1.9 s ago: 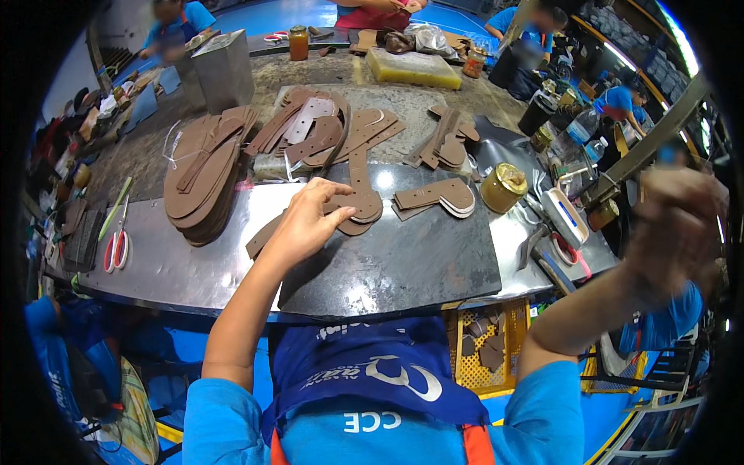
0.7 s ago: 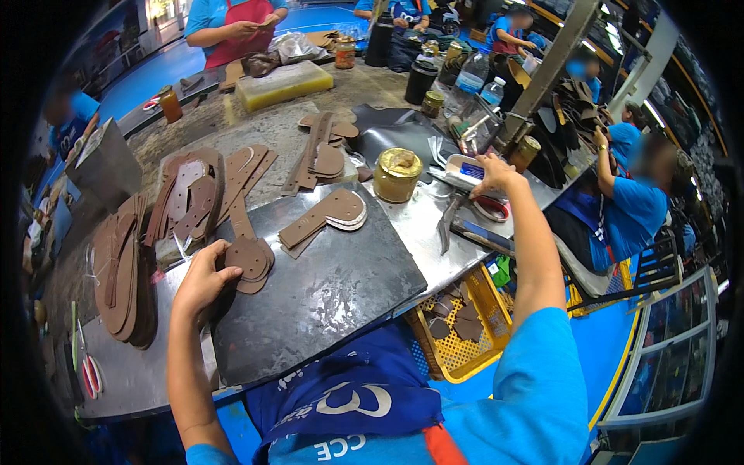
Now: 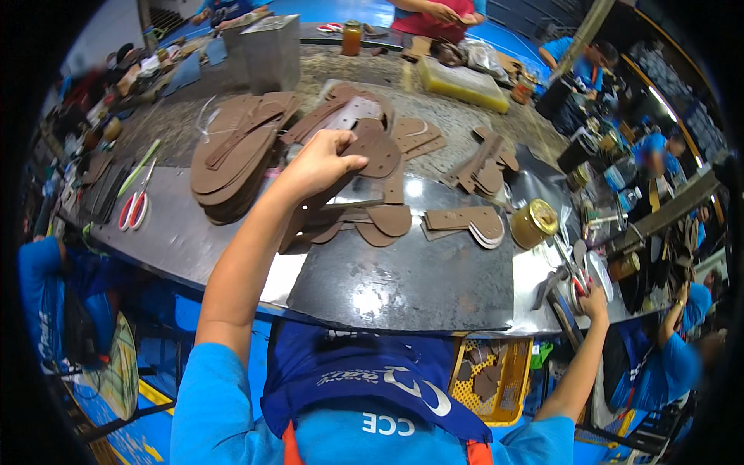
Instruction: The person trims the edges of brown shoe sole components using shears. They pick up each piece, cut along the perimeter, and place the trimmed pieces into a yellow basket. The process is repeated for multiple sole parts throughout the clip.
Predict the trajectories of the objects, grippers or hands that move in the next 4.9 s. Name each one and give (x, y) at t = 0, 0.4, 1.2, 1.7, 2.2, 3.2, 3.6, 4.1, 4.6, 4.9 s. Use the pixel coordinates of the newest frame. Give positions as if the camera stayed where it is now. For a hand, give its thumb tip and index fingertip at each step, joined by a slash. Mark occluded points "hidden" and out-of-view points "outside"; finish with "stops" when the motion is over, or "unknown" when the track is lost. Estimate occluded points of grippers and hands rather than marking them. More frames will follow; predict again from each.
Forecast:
large shears with red and white handles: (575, 273) (586, 283) (516, 262) (439, 293) (431, 273) (428, 277) (431, 276) (443, 250) (448, 255) (451, 258)
long brown leather strap with rounded end: (370, 155) (346, 138) (448, 226) (394, 168) (404, 159) (405, 188) (409, 193) (415, 198) stops
left hand: (363, 167)/(358, 160) (348, 129)/(349, 118) (428, 202)/(444, 185) (389, 161)/(390, 152) (409, 157)/(408, 151) (409, 175)/(415, 185) (412, 182)/(416, 192) (421, 198)/(421, 208) (423, 205)/(422, 212) (420, 208)/(422, 210)
right hand: (584, 297)/(588, 285) (590, 293)/(604, 272) (510, 258)/(485, 261) (424, 270)/(405, 263) (415, 246)/(409, 248) (407, 256)/(408, 239) (405, 262)/(411, 239) (417, 259)/(415, 254) (418, 267)/(422, 243) (419, 268)/(431, 238)

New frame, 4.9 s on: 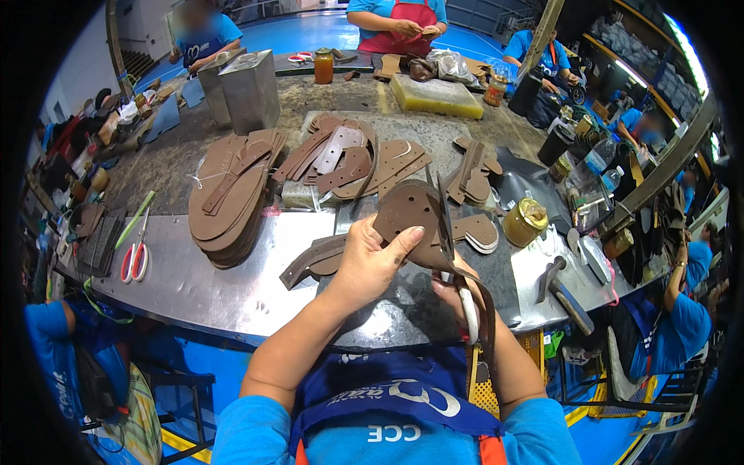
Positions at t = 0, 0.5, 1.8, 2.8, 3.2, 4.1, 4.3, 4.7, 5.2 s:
large shears with red and white handles: (455, 270) (455, 272) (456, 279) (455, 289) (455, 293) (490, 256) (477, 258) (447, 257) (456, 260)
long brown leather strap with rounded end: (416, 223) (403, 231) (400, 246) (390, 254) (392, 257) (266, 236) (289, 232) (265, 252) (265, 252)
left hand: (421, 229)/(422, 231) (408, 239)/(409, 235) (422, 240)/(418, 244) (411, 263)/(399, 261) (406, 265)/(390, 263) (275, 234)/(275, 219) (289, 230)/(288, 214) (380, 240)/(385, 218) (379, 248)/(381, 241)
right hand: (426, 284)/(432, 254) (436, 300)/(445, 283) (449, 311)/(453, 290) (447, 317)/(462, 308) (452, 321)/(456, 313) (475, 273)/(477, 281) (462, 272)/(464, 280) (434, 273)/(436, 278) (444, 280)/(443, 284)

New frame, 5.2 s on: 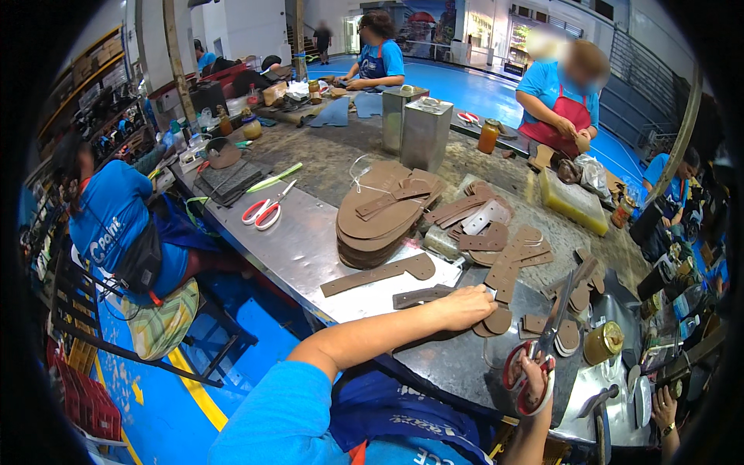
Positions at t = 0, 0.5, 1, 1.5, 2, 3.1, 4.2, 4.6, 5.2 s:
large shears with red and white handles: (541, 346) (538, 352) (541, 348) (523, 339) (510, 341) (520, 346) (523, 355) (521, 364) (523, 376)
long brown leather strap with rounded end: (432, 295) (485, 312) (499, 209) (510, 239) (504, 262) (507, 285) (501, 312) (493, 316) (490, 314)
left hand: (482, 314)/(487, 309) (493, 308)/(496, 304) (491, 215)/(499, 205) (501, 236)/(502, 241) (497, 260)/(505, 257) (503, 280)/(506, 278) (499, 307)/(489, 311) (495, 310)/(471, 306) (483, 301)/(467, 290)
right hand: (525, 358)/(520, 363) (520, 359)/(520, 365) (517, 353)/(526, 355) (518, 350)/(502, 346) (499, 350)/(490, 330) (512, 354)/(499, 356) (507, 372)/(509, 366) (503, 384)/(514, 375) (503, 392)/(521, 384)

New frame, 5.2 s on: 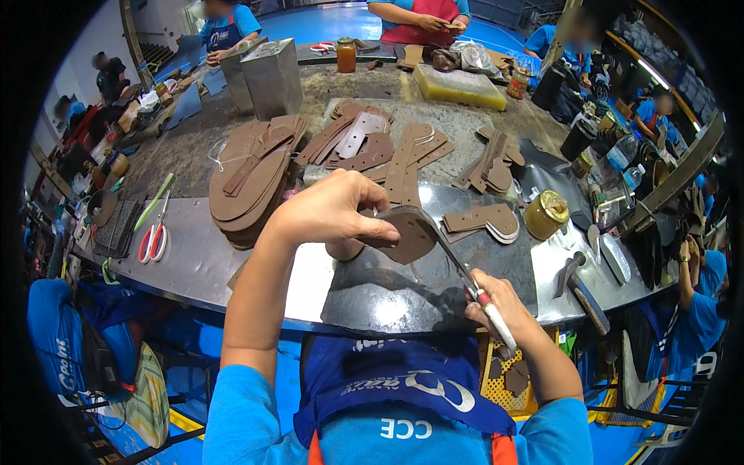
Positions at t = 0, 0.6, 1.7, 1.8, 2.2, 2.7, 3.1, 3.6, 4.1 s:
large shears with red and white handles: (471, 284) (455, 255) (454, 265) (454, 265) (459, 275) (458, 273) (461, 272) (459, 268) (476, 264)
long brown leather strap with rounded end: (402, 234) (409, 182) (391, 194) (387, 195) (383, 199) (393, 206) (394, 205) (394, 207) (348, 232)
left hand: (384, 225)/(361, 221) (406, 180)/(390, 162) (398, 197)/(382, 170) (396, 199)/(382, 171) (394, 208)/(382, 178) (402, 216)/(392, 186) (403, 218)/(393, 188) (408, 223)/(400, 189) (368, 213)/(358, 201)
right hand: (458, 310)/(473, 293) (451, 266)/(440, 268) (439, 287)/(455, 287) (441, 288)/(456, 289) (446, 295)/(463, 295) (449, 290)/(458, 291) (447, 295)/(462, 284) (451, 295)/(464, 289) (471, 275)/(467, 289)

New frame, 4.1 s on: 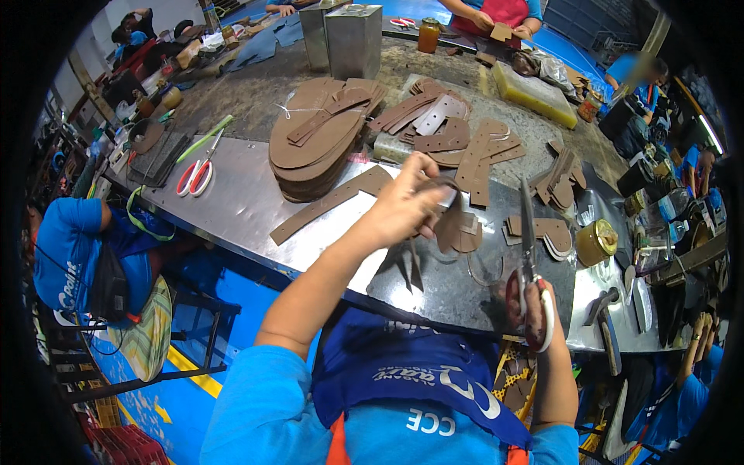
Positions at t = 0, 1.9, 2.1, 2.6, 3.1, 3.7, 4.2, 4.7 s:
large shears with red and white handles: (530, 272) (514, 294) (514, 288) (512, 283) (510, 276) (516, 269) stops
long brown leather strap with rounded end: (435, 209) (349, 206) stops
short brown leather strap with rounded end: hidden (508, 197) (511, 204) (510, 202) (509, 197) (515, 219) (513, 225) (505, 227)
left hand: (443, 194)/(433, 180) (502, 200)/(497, 169) (502, 213)/(501, 178) (509, 210)/(502, 174) (509, 202)/(498, 173) (510, 204)/(510, 191) (512, 211)/(510, 201) (511, 221)/(508, 210)
right hand: (525, 282)/(514, 295) (525, 306)/(484, 292) (521, 304)/(488, 288) (507, 303)/(495, 298) (492, 290)/(498, 288) (494, 278)/(500, 266) (494, 283)/(499, 269) (494, 290)/(506, 268)

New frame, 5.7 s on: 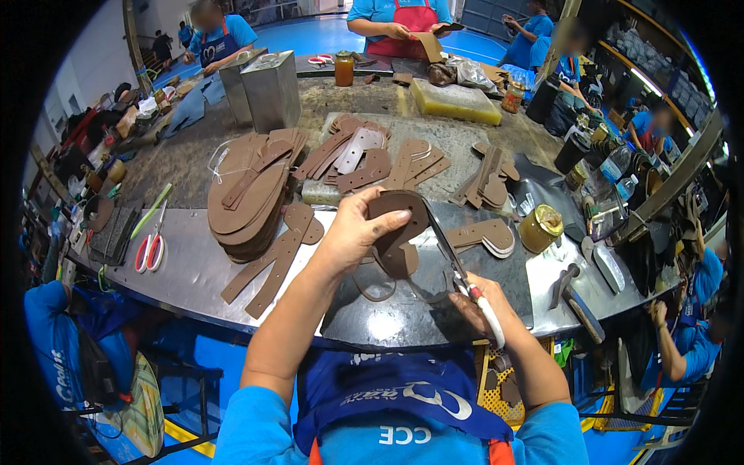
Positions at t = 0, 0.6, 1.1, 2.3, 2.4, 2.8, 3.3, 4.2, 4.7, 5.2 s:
large shears with red and white handles: (462, 279) (462, 271) (465, 282) (463, 294) (463, 294) (463, 292) (462, 295) (460, 317) (476, 278) (454, 268)
short brown leather strap with rounded end: (396, 226) (415, 242) (411, 246) (403, 251) (404, 251) (411, 255) (406, 257) (300, 230) (294, 235) (294, 235)
short brown leather strap with rounded end: (403, 260) (403, 260) (403, 260) (403, 260) (403, 260) (403, 260) (403, 260) (403, 260) (396, 259) (368, 208)
left hand: (409, 210)/(406, 198) (424, 229)/(423, 224) (424, 240)/(423, 233) (413, 254)/(416, 248) (416, 253)/(416, 248) (425, 259)/(425, 253) (415, 265)/(412, 257) (313, 240)/(301, 213) (387, 271)/(377, 243) (352, 180)/(386, 199)
right hand: (452, 295)/(463, 294) (444, 290)/(449, 271) (450, 305)/(459, 290) (446, 318)/(463, 308) (445, 318)/(461, 308) (446, 313)/(459, 301) (450, 322)/(457, 312) (446, 337)/(451, 349) (461, 289)/(465, 300) (447, 283)/(448, 284)

